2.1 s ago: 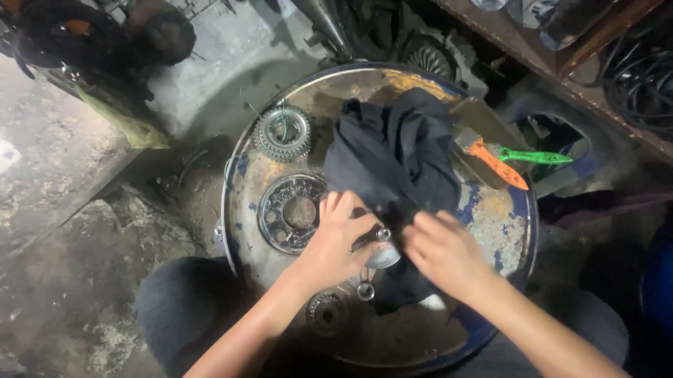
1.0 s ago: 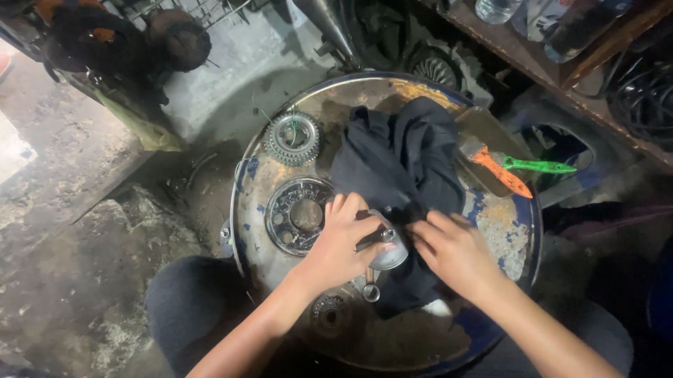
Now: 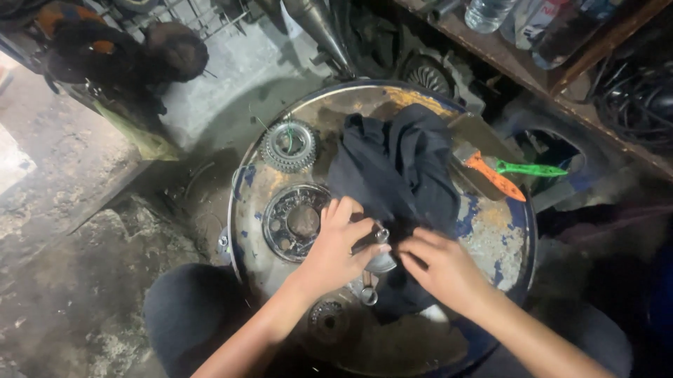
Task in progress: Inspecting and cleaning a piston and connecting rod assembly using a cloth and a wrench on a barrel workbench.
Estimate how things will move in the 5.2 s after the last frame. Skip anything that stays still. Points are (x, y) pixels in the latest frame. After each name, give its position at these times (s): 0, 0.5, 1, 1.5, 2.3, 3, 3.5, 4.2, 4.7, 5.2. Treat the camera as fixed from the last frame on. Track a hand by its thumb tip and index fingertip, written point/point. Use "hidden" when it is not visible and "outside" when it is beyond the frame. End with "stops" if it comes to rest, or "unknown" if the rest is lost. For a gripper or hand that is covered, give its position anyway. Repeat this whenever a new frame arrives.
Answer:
right hand: (400, 256)/(398, 250) (402, 248)/(401, 239) (420, 222)/(415, 222) (413, 240)/(409, 236) (400, 246)/(399, 242) (402, 240)/(400, 237) (421, 239)/(413, 235) (410, 240)/(408, 239) (398, 251)/(397, 250) (407, 241)/(401, 237)

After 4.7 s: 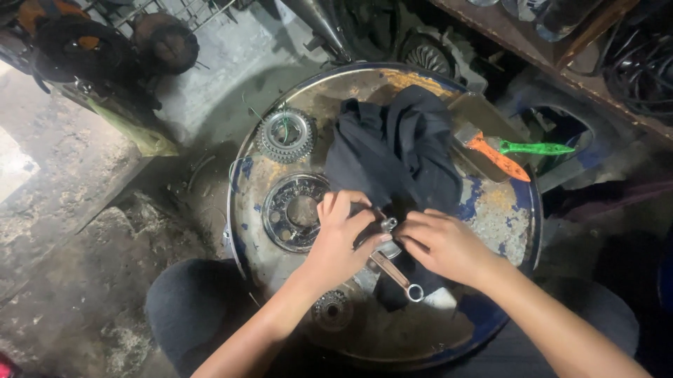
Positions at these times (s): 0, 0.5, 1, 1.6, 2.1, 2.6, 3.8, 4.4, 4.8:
metal crankshaft with connecting rod: (384, 236) (387, 239) (392, 250) (377, 231) (378, 231) (375, 230) (375, 225) (380, 229) (381, 227)
left hand: (383, 237)/(376, 226) (381, 237)/(380, 222) (386, 247)/(390, 232) (372, 229)/(369, 217) (376, 230)/(369, 217) (375, 230)/(366, 214) (376, 224)/(357, 220) (382, 230)/(367, 220) (381, 233)/(365, 225)
right hand: (399, 239)/(397, 238) (407, 228)/(401, 224) (405, 246)/(402, 237) (401, 238)/(399, 233) (400, 235)/(398, 233) (399, 238)/(393, 234) (409, 225)/(407, 219) (404, 233)/(402, 226) (406, 227)/(403, 222)

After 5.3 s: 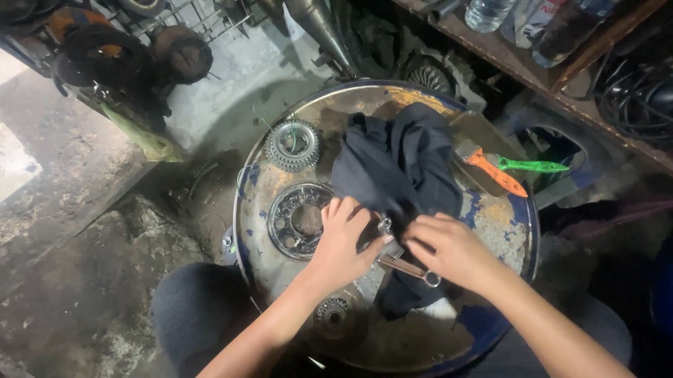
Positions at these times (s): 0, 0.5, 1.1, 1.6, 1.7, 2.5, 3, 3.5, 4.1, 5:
right hand: (406, 243)/(404, 240) (401, 250)/(398, 247) (404, 249)/(398, 246) (403, 247)/(399, 247) (405, 248)/(401, 248) (409, 229)/(404, 224) (458, 184)/(452, 178) (430, 210)/(451, 191) (478, 186)/(476, 186) (408, 236)/(403, 228)

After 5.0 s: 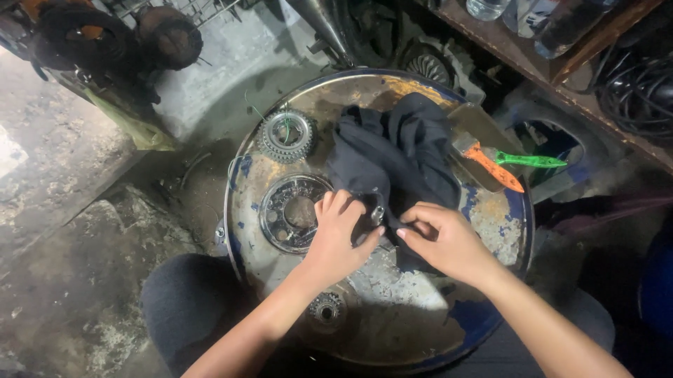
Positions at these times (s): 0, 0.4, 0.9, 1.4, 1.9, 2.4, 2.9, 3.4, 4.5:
left hand: (379, 233)/(365, 223) (376, 239)/(368, 219) (373, 240)/(370, 220) (371, 240)/(369, 221) (371, 241)/(366, 227) (372, 243)/(364, 229) stops
right hand: (405, 232)/(400, 224) (401, 236)/(388, 227) (394, 228)/(400, 213) (385, 232)/(395, 221) stops

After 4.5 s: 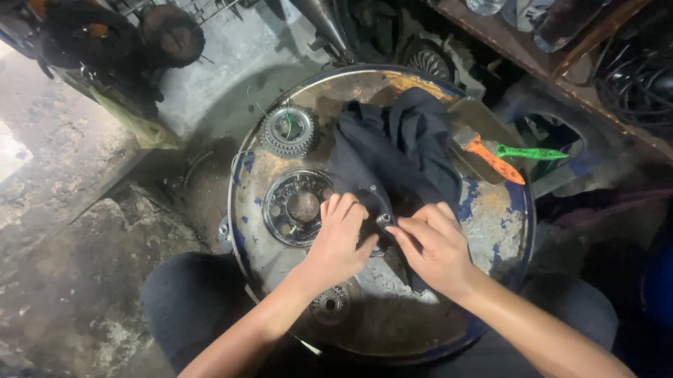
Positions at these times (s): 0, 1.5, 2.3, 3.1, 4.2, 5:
left hand: (374, 240)/(366, 225) (388, 241)/(374, 227) (375, 240)/(362, 232) (379, 235)/(367, 225) (378, 240)/(367, 226) (375, 239)/(367, 225)
right hand: (391, 225)/(397, 225) (405, 226)/(412, 227) (389, 227)/(398, 233) (391, 229)/(402, 231) (389, 234)/(397, 228) (393, 229)/(396, 226)

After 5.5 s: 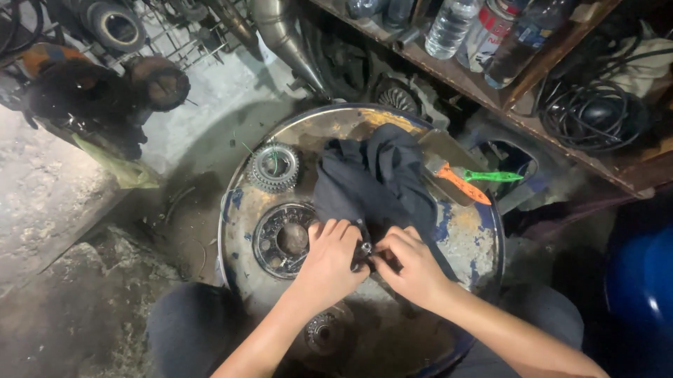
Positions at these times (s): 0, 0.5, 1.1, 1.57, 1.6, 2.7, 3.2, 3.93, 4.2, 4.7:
right hand: (375, 256)/(379, 255) (374, 252)/(378, 250) (376, 252)/(379, 252) (371, 256)/(377, 254) (371, 256)/(377, 255) (381, 248)/(368, 239) (382, 245)/(373, 245) (379, 250)/(377, 247) (381, 250)/(376, 243) (382, 253)/(375, 249)

